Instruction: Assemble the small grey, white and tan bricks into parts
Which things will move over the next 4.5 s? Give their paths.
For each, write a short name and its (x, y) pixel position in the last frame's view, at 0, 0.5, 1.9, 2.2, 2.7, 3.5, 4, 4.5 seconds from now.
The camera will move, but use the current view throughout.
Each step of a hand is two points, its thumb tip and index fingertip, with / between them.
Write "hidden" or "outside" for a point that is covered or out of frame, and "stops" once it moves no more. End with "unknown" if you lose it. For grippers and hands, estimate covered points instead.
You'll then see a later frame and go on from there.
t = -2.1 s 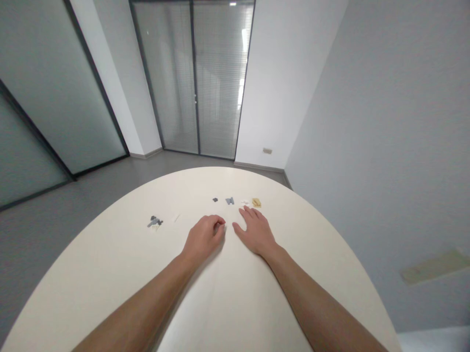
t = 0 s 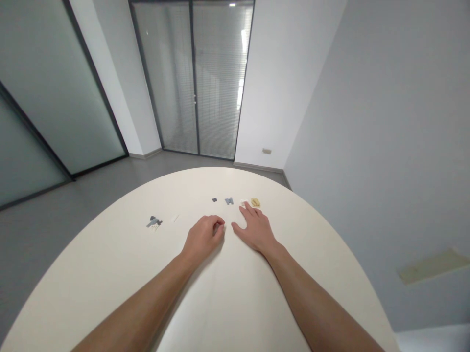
long white brick: (175, 217) (175, 217) hidden hidden (207, 217) (220, 222) (222, 223) (225, 223)
left hand: (222, 226)/(224, 227) (222, 226)/(224, 226) (199, 214)/(199, 206) (202, 218)/(190, 208) (201, 222)/(209, 207) (217, 226)/(223, 215) (219, 226)/(223, 216) (221, 224)/(224, 222)
right hand: (234, 223)/(240, 207) (235, 223)/(240, 209) (236, 223)/(239, 213) (236, 223)/(239, 213) (236, 223)/(239, 213) (229, 229)/(226, 221) (229, 226)/(227, 226) (231, 222)/(229, 222)

